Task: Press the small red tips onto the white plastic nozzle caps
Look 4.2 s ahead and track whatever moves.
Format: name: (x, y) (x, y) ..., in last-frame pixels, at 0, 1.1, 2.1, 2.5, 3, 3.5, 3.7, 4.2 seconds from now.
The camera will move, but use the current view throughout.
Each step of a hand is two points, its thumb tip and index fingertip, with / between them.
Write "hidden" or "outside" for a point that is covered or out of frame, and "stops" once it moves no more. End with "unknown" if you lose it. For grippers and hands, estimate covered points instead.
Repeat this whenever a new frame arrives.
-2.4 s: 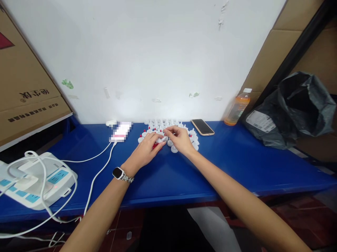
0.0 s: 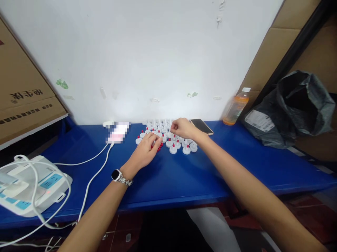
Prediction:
white nozzle cap: hidden hidden (150, 139) (155, 140) (160, 142) (161, 139) (161, 138) (161, 130)
left hand: (162, 139)/(163, 143) (179, 141)/(178, 144) (154, 140)/(155, 136) (158, 142)/(158, 138) (164, 145)/(164, 140) (163, 142)/(165, 137) (158, 134)/(162, 134) (156, 132)/(156, 127)
right hand: (174, 132)/(173, 133) (193, 141)/(193, 143) (159, 148)/(162, 147) (163, 143)/(163, 143) (163, 135)/(166, 135) (164, 134)/(169, 137) (162, 133)/(168, 137) (164, 128)/(166, 131)

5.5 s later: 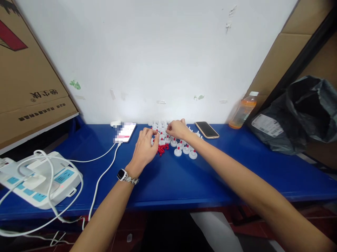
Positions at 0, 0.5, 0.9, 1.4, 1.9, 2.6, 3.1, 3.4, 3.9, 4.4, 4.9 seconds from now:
white nozzle cap: hidden (159, 137) (161, 140) (166, 142) (167, 143) (167, 145) (165, 133) (168, 134) hidden hidden hidden
left hand: (159, 135)/(159, 136) (163, 139)/(163, 135) (165, 144)/(165, 137) (170, 146)/(171, 138) (171, 147)/(169, 131) (175, 149)/(168, 131) (165, 138)/(164, 129) (165, 138)/(167, 132) (170, 141)/(172, 138) (195, 140)/(195, 141) (196, 143)/(196, 136)
right hand: (168, 129)/(169, 133) (168, 141)/(168, 142) (168, 147)/(170, 148) (170, 137)/(172, 138) (169, 137)/(173, 140) (171, 140)/(177, 143) (167, 129)/(168, 131) (168, 130)/(168, 132) (187, 128)/(187, 130) (201, 145)/(199, 138) (197, 138)/(196, 135)

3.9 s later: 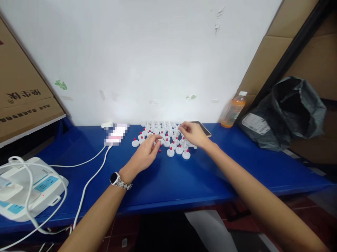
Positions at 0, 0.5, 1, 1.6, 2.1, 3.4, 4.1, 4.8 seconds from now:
white nozzle cap: hidden (191, 143) (185, 140) (170, 141) (157, 143) (168, 131) (170, 135) hidden
small red tip: hidden hidden hidden hidden (164, 139) (171, 126) hidden hidden
left hand: (161, 142)/(164, 139) (187, 140)/(187, 141) (188, 143)/(188, 136) (156, 137)/(159, 140) (161, 146)/(159, 145) (163, 144)/(161, 132) (165, 145)/(165, 139) (166, 145)/(166, 141)
right hand: (180, 128)/(179, 131) (194, 144)/(192, 138) (189, 138)/(188, 135) (163, 150)/(165, 148) (163, 140)/(164, 141) (171, 127)/(173, 128) (172, 132)/(170, 132) (174, 132)/(173, 131)

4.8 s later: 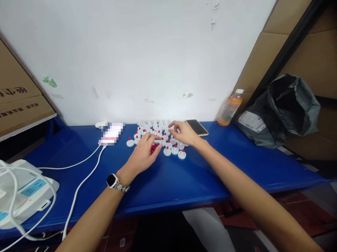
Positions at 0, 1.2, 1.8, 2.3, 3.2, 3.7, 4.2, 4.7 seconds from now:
white nozzle cap: hidden (148, 139) (133, 141) (139, 140) (151, 141) (149, 141) (149, 143) (154, 139)
small red tip: hidden hidden hidden (148, 138) (155, 136) (151, 136) (150, 136) (156, 135)
left hand: (161, 145)/(162, 141) (153, 143)/(152, 138) (138, 142)/(137, 140) (142, 142)/(142, 141) (151, 144)/(153, 142) (149, 140)/(155, 140) (147, 133)/(158, 141) (149, 137)/(151, 129)
right hand: (170, 131)/(169, 130) (156, 136)/(156, 138) (139, 164)/(142, 158) (148, 141)/(150, 142) (153, 137)/(159, 138) (152, 136)/(158, 140) (150, 137)/(159, 140) (154, 136)/(160, 139)

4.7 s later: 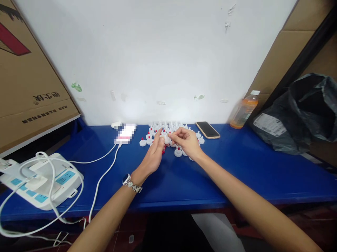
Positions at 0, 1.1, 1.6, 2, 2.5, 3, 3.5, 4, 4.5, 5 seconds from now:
white nozzle cap: hidden hidden hidden hidden (192, 132) (156, 137) (158, 139) (165, 141) (164, 142) (163, 138)
left hand: (163, 136)/(163, 129) (178, 131)/(179, 133) (185, 134)/(184, 137) (185, 137)/(184, 140) (186, 139)/(186, 132) (159, 139)/(160, 135) (160, 141)/(161, 139) (167, 143)/(168, 140) (169, 145)/(169, 141) (165, 137)/(169, 133)
right hand: (168, 136)/(173, 139) (186, 128)/(186, 133) (197, 134)/(197, 136) (198, 134)/(197, 133) (195, 131)/(195, 132) (167, 145)/(168, 145) (165, 149)/(165, 150) (168, 135)/(169, 135) (168, 138)/(174, 140) (167, 136)/(173, 139)

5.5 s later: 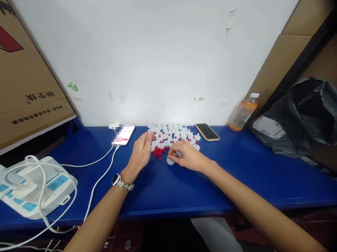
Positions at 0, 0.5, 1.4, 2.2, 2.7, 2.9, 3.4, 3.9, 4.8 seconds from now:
white nozzle cap: hidden hidden (168, 137) (161, 142) (161, 140) (162, 140) (164, 141) (162, 140) (170, 155)
small red tip: (169, 155) (176, 151) (176, 151) (176, 151) (176, 151) (176, 151) (176, 151) (176, 151) hidden
small red tip: hidden hidden hidden hidden (166, 135) (168, 135) (168, 135) (166, 136) (169, 150)
left hand: (151, 132)/(156, 139) (167, 131)/(168, 137) (169, 142)/(167, 133) (163, 145)/(163, 143) (164, 145)/(165, 140) (164, 144)/(164, 140) (166, 145)/(166, 135) (165, 141)/(165, 131) (152, 132)/(158, 137)
right hand: (169, 157)/(171, 160) (183, 134)/(183, 134) (171, 132)/(171, 134) (168, 145)/(169, 146) (167, 137)/(166, 136) (167, 137)/(169, 134) (168, 134)/(170, 138) (167, 134)/(171, 139) (169, 151)/(170, 154)

